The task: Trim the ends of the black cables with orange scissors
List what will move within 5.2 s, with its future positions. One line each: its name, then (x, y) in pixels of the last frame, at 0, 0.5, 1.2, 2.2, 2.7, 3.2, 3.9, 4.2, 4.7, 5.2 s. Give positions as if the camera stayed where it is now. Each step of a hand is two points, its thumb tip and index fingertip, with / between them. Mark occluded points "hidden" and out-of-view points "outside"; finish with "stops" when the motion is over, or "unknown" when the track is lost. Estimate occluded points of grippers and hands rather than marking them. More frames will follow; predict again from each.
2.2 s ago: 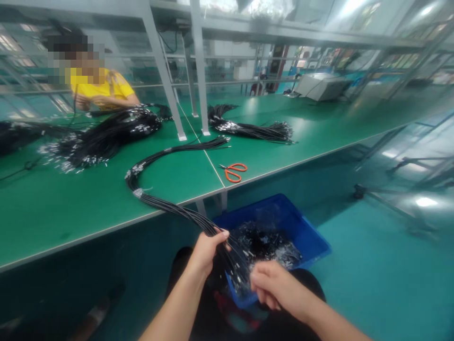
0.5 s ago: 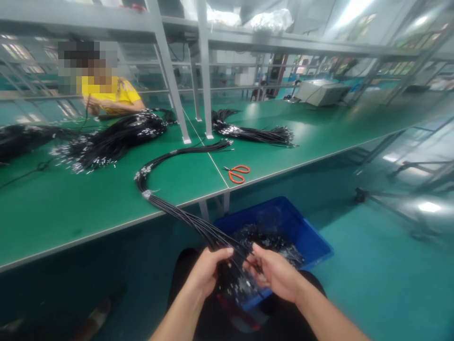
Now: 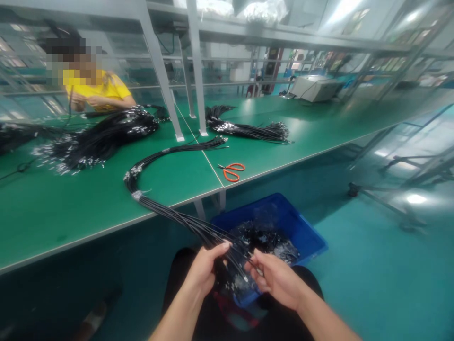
left hand: (231, 244)/(228, 243) (230, 242)/(226, 242) (234, 245)/(230, 246) (224, 238)/(224, 239) (220, 233)/(222, 235) (220, 231)/(222, 231) (221, 231)/(223, 232) (223, 236)/(222, 242) (230, 251)/(227, 250) (229, 242)/(226, 243)
right hand: (250, 250)/(249, 266) (254, 266)/(256, 270) (242, 257)/(245, 268) (239, 264)/(249, 269) (240, 272)/(248, 275) (252, 278)/(260, 293) (242, 279)/(235, 281) (232, 274)/(240, 291) (238, 263)/(246, 285) (247, 270)/(252, 291)

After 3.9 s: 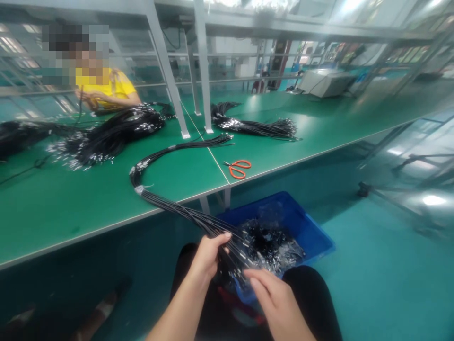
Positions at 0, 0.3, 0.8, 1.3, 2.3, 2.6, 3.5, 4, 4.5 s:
left hand: (226, 227)/(228, 228) (228, 232)/(227, 238) (236, 248)/(232, 247) (235, 238)/(231, 239) (235, 232)/(231, 231) (235, 230)/(231, 229) (229, 223)/(231, 225) (235, 230)/(230, 232) (234, 230)/(231, 234)
right hand: (248, 275)/(240, 277) (238, 270)/(245, 286) (244, 259)/(252, 281) (253, 266)/(258, 287) (252, 255)/(252, 262) (260, 255)/(264, 267) (252, 268)/(258, 279) (239, 246)/(239, 253) (249, 258)/(253, 267)

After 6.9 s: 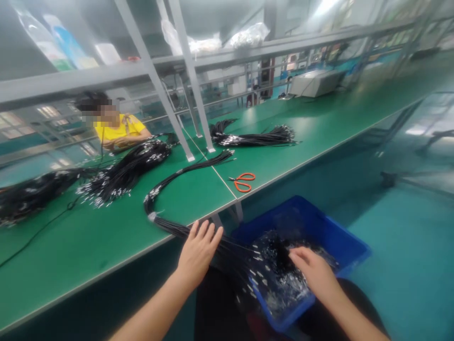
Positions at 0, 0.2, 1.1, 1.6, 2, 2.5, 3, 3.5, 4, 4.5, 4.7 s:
bundle of black cables: (160, 223) (160, 224) (160, 223) (166, 230) (172, 224) (184, 222) (186, 226) (174, 228) stops
orange-handled scissors: (243, 182) (243, 182) (243, 182) (243, 182) (259, 177) (273, 173) (276, 167) stops
left hand: (207, 242)/(222, 230) (211, 233)/(216, 233) (237, 206)/(240, 219) (233, 223)/(234, 218) (233, 187)/(230, 190) (222, 193)/(216, 188) (162, 208)/(156, 207) (222, 218)/(217, 207) (220, 206)/(218, 204) (216, 201)/(214, 201) (217, 200)/(214, 199)
right hand: (291, 252)/(288, 255) (298, 249)/(297, 255) (246, 205)/(239, 202) (246, 210)/(241, 205) unknown

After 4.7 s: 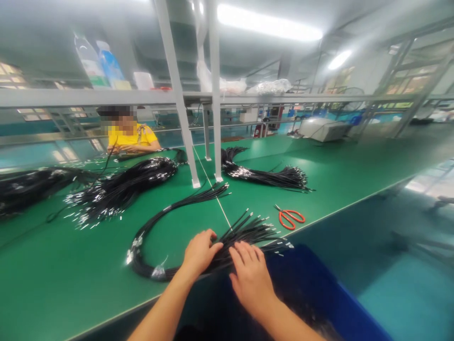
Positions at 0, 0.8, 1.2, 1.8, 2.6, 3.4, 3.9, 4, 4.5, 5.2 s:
bundle of black cables: (158, 273) (156, 272) (157, 275) (158, 275) (168, 270) (165, 276) (164, 273) (166, 271) stops
left hand: (217, 241)/(214, 239) (205, 230)/(203, 227) (211, 240)/(209, 235) (226, 236)/(225, 231) (149, 237)/(142, 234) (210, 243)/(213, 249) (203, 233)/(201, 236) (204, 236)/(204, 240) (215, 239)/(212, 234) (233, 270)/(235, 274)
right hand: (230, 271)/(227, 248) (228, 260)/(229, 240) (214, 260)/(217, 239) (229, 257)/(229, 234) (243, 254)/(238, 231) (247, 263)/(237, 244) (253, 259)/(245, 239) (250, 255)/(244, 234) (241, 257)/(238, 233) (283, 218)/(284, 211)

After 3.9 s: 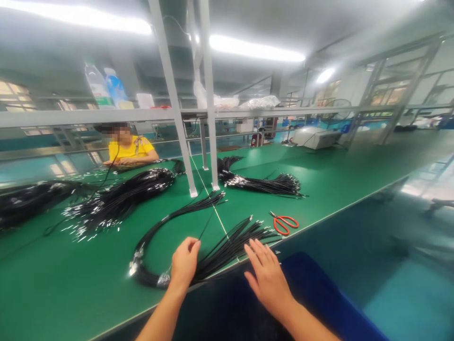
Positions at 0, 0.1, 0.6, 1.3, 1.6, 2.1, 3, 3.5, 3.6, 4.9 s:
orange-handled scissors: (283, 223) (283, 223) (283, 223) (281, 225) (281, 224) (285, 233) (327, 268) outside outside outside
single black cable: hidden hidden hidden hidden (204, 290) (208, 287) (207, 285) (217, 300) (216, 303) (213, 305)
left hand: (201, 242)/(200, 245) (202, 245)/(202, 250) (213, 248)/(211, 243) (231, 278)/(234, 284) (245, 282)/(249, 285) (257, 291)/(259, 299) (280, 296)/(287, 291) (307, 330)/outside (305, 332)/outside (302, 324)/(293, 328)
right hand: (252, 267)/(242, 246) (248, 263)/(241, 241) (239, 266)/(236, 241) (280, 225)/(281, 217) (281, 225)/(282, 220) (273, 228)/(272, 221) (308, 257)/(313, 244) (327, 327)/(340, 319) (316, 319)/(332, 313) (302, 324)/(307, 314)

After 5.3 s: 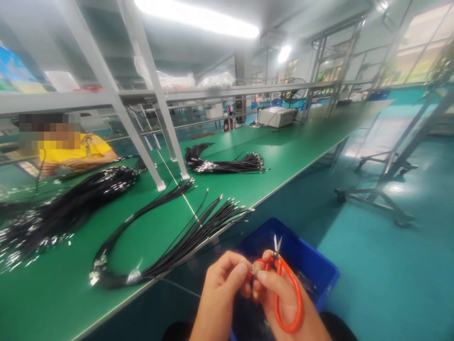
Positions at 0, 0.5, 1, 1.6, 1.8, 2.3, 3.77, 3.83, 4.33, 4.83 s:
orange-handled scissors: (282, 280) (278, 276) (280, 275) (277, 274) (275, 273) (270, 280) (255, 296) (255, 295) (258, 294) (259, 299)
left hand: (250, 262)/(251, 272) (245, 259)/(245, 257) (233, 258)/(240, 252) (249, 275)/(247, 270) (248, 274)/(247, 271) (247, 270)/(243, 278) (239, 266)/(242, 270) (240, 268)/(243, 272) (243, 266)/(245, 274) (241, 265)/(245, 269)
right hand: (262, 269)/(264, 260) (257, 264)/(260, 255) (258, 263)/(260, 253) (256, 259)/(259, 250) (252, 259)/(255, 250) (251, 261)/(256, 254) (230, 299)/(239, 294) (229, 293)/(238, 296) (229, 288)/(242, 300) (235, 299)/(247, 313)

